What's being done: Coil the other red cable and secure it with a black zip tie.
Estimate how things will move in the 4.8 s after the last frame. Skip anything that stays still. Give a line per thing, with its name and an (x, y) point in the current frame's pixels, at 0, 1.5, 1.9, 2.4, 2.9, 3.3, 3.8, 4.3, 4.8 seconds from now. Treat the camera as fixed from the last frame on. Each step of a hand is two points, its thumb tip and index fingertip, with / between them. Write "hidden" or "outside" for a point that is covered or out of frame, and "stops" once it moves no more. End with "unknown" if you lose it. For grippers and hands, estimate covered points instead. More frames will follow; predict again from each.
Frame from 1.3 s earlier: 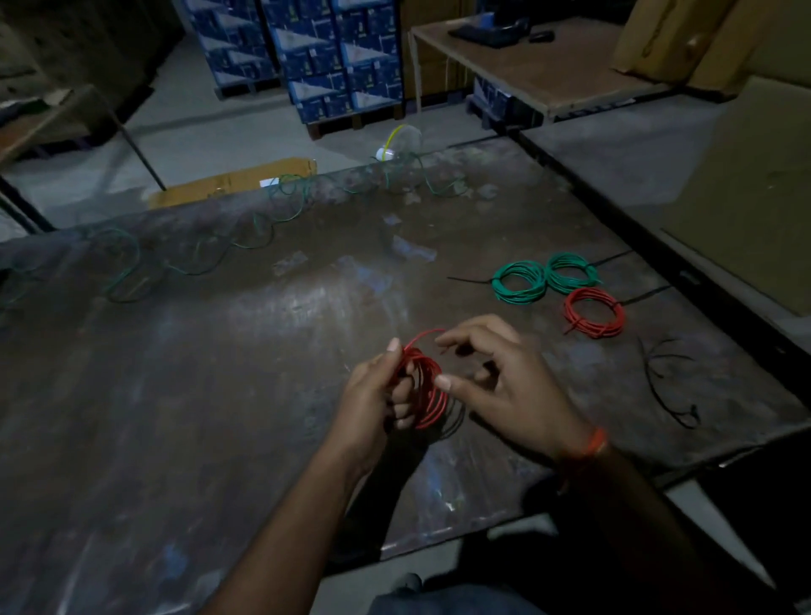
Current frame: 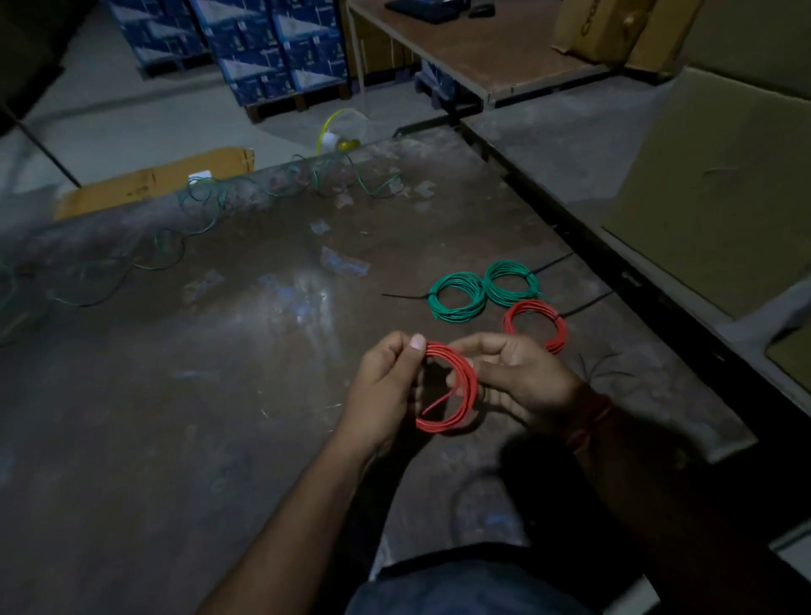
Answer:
red cable coil: (442, 387) (495, 389) (530, 389) (517, 393) (506, 397) (518, 398) (518, 397) (445, 385) (386, 417)
black zip tie: (593, 369) (593, 369) (593, 369) (593, 369) (593, 369) (571, 379) (575, 380) (506, 341) (431, 359)
left hand: (423, 341)/(418, 363) (472, 342)/(476, 367) (505, 335)/(511, 367) (494, 347)/(500, 365) (485, 351)/(495, 357) (497, 349)/(508, 355) (497, 349)/(506, 354) (414, 347)/(417, 363) (357, 383)/(361, 398)
right hand: (460, 365)/(446, 356) (511, 412)/(500, 377) (552, 416)/(540, 400) (619, 404)/(621, 400) (599, 410)/(610, 415) (603, 372)/(588, 352) (600, 357)/(594, 351) (541, 369)/(542, 370) (445, 358)/(444, 350)

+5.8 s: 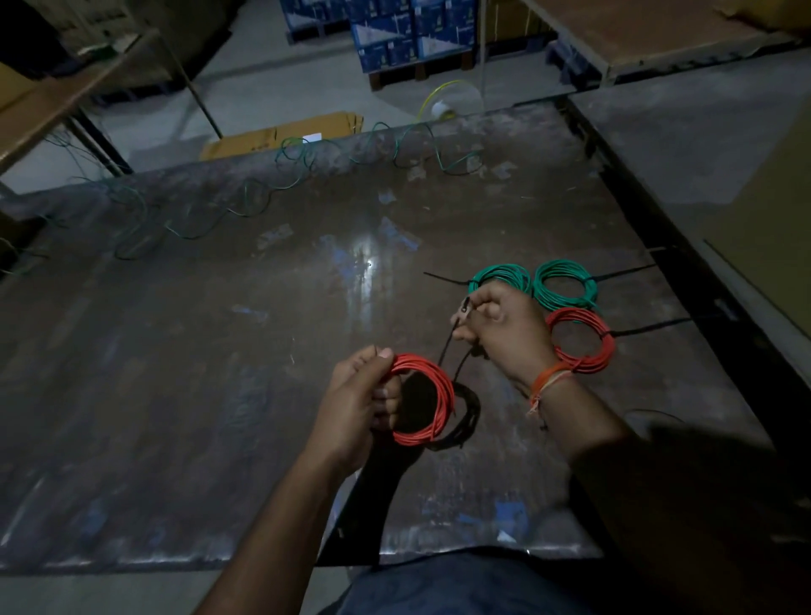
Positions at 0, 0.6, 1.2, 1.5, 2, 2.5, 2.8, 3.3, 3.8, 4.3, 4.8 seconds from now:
red cable coil: (417, 399) (405, 401) (342, 388) (339, 384) (335, 388) (346, 394) (355, 397) (356, 397) (357, 398) (353, 400) (349, 401)
black zip tie: (449, 340) (395, 349) (304, 350) (299, 361) (296, 369) (321, 361) (318, 366) (319, 370) (321, 370) (320, 371) (314, 371)
left hand: (392, 353)/(375, 373) (384, 354)/(395, 362) (343, 346)/(351, 349) (332, 344)/(333, 351) (331, 349)/(333, 355) (337, 352)/(345, 359) (351, 353)/(353, 357) (350, 352)/(358, 356) (351, 352)/(359, 358) (353, 356)/(353, 362) (353, 355)/(340, 369)
right hand: (470, 315)/(467, 308) (392, 348)/(405, 348) (337, 371)/(351, 341) (363, 379)/(329, 355) (315, 384)/(304, 386) (363, 326)/(357, 315) (355, 339)/(361, 347) (349, 343)/(363, 356) (349, 345)/(361, 356) (354, 351)/(365, 360) (348, 347)/(363, 359)

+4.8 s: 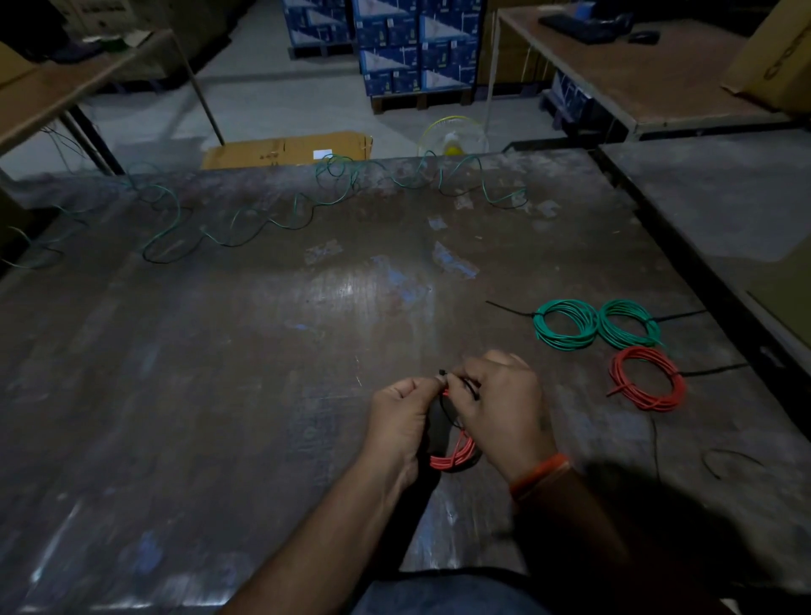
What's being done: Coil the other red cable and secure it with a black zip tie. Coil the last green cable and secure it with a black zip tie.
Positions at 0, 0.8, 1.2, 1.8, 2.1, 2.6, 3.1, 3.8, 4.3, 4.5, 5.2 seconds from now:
red cable coil: (449, 430) (459, 429) (465, 436) (464, 429) (476, 412) (484, 391) (515, 403) (582, 390) (575, 377) (581, 373) (581, 373)
black zip tie: (456, 401) (468, 394) (481, 379) (468, 334) (487, 317) (446, 325) (488, 325) (519, 329) (507, 335) (514, 339) (514, 339)
left hand: (447, 382)/(442, 397) (471, 382)/(473, 393) (478, 394)/(477, 407) (474, 376)/(464, 410) (477, 363)/(490, 373) (467, 345)/(485, 347) (504, 355)/(522, 364) (560, 357)/(557, 367) (546, 357)/(539, 372) (542, 362)/(534, 376) (359, 253)/(361, 254)
right hand: (455, 375)/(461, 387) (461, 365)/(461, 376) (476, 336)/(482, 344) (483, 255)/(485, 272) (528, 229)/(525, 253) (490, 395)/(486, 390) (540, 413)/(526, 385) (605, 373)/(607, 372) (597, 362)/(610, 367) (605, 351)/(610, 356) (417, 270)/(416, 271)

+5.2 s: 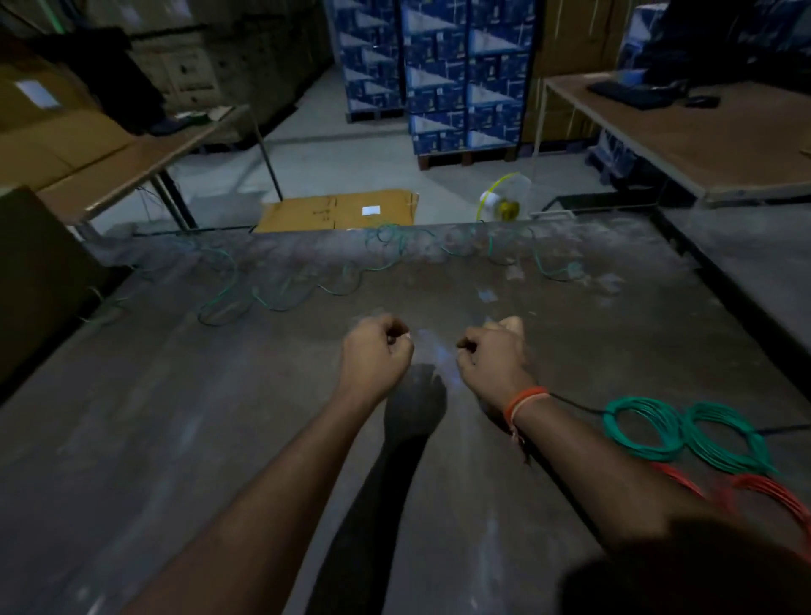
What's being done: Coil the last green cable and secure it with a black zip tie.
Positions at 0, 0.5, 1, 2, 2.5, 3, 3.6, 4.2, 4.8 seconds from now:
long green cable: (373, 269) (373, 269) (350, 300) outside outside outside outside outside outside
left hand: (406, 337)/(408, 337) (361, 274)/(359, 262) (326, 313)/(333, 302) outside/(160, 602) (149, 416)/(178, 386) (174, 483)/(178, 477) outside outside outside
right hand: (467, 355)/(465, 355) (423, 254)/(438, 237) (413, 297)/(416, 293) outside (352, 551)/(325, 535) outside outside outside outside

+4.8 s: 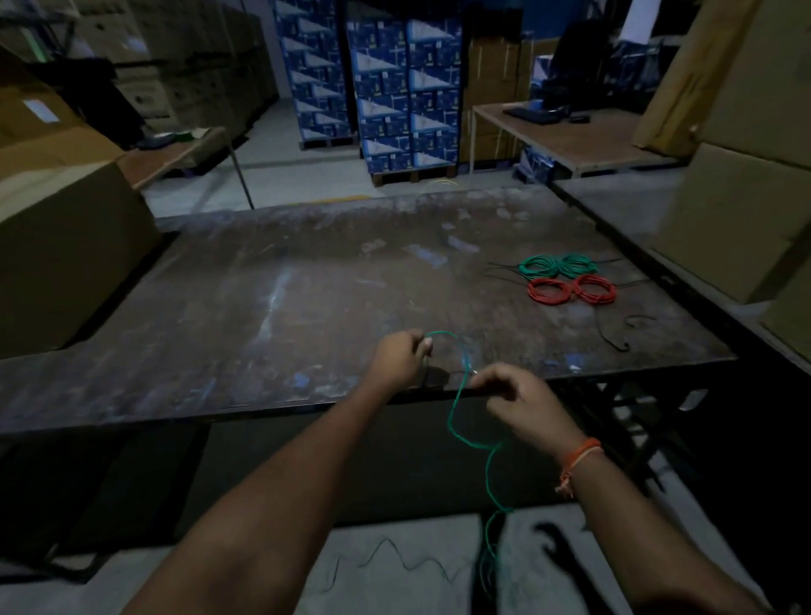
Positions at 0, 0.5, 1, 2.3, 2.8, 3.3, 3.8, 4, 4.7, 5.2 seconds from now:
long green cable: (469, 441) (506, 475) (434, 411) (428, 424) (417, 413) (412, 419) (407, 396) (388, 366) (401, 398) (401, 408)
left hand: (425, 344)/(419, 362) (427, 349)/(426, 364) (375, 303)/(389, 319) (396, 373)/(394, 400) (392, 385)/(420, 395) (387, 382)/(385, 394) (376, 363)/(382, 373) (340, 346)/(344, 346) (392, 370)/(405, 392) (381, 376)/(381, 393)
right hand: (490, 405)/(473, 388) (485, 342)/(472, 350) (452, 435)/(453, 453) (414, 375)/(410, 364) (415, 377)/(428, 398) (408, 374)/(405, 394) (419, 376)/(420, 391) (437, 418)/(437, 415) (406, 394)/(398, 386) (396, 376)/(399, 401)

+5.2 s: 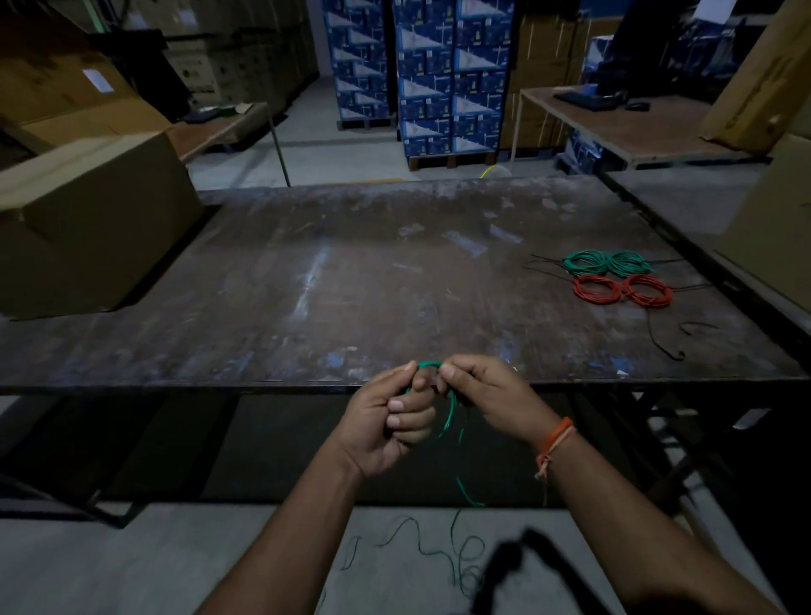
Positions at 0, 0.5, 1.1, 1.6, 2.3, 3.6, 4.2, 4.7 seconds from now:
long green cable: (444, 399) (383, 366) (430, 405) (402, 389) (418, 413) (367, 396) (383, 391) (368, 392)
left hand: (426, 365)/(425, 383) (348, 348)/(345, 348) (419, 380)/(435, 404) (379, 360)/(374, 371) (398, 378)/(404, 400) (358, 354)/(369, 360) (357, 359)/(353, 372) (346, 351)/(365, 361)
right hand: (439, 366)/(439, 392) (462, 421)/(465, 421) (439, 375)/(430, 360) (429, 386)/(428, 407) (417, 364)/(411, 356) (411, 413)/(405, 409) (425, 393)/(423, 402) (400, 442)/(420, 449)

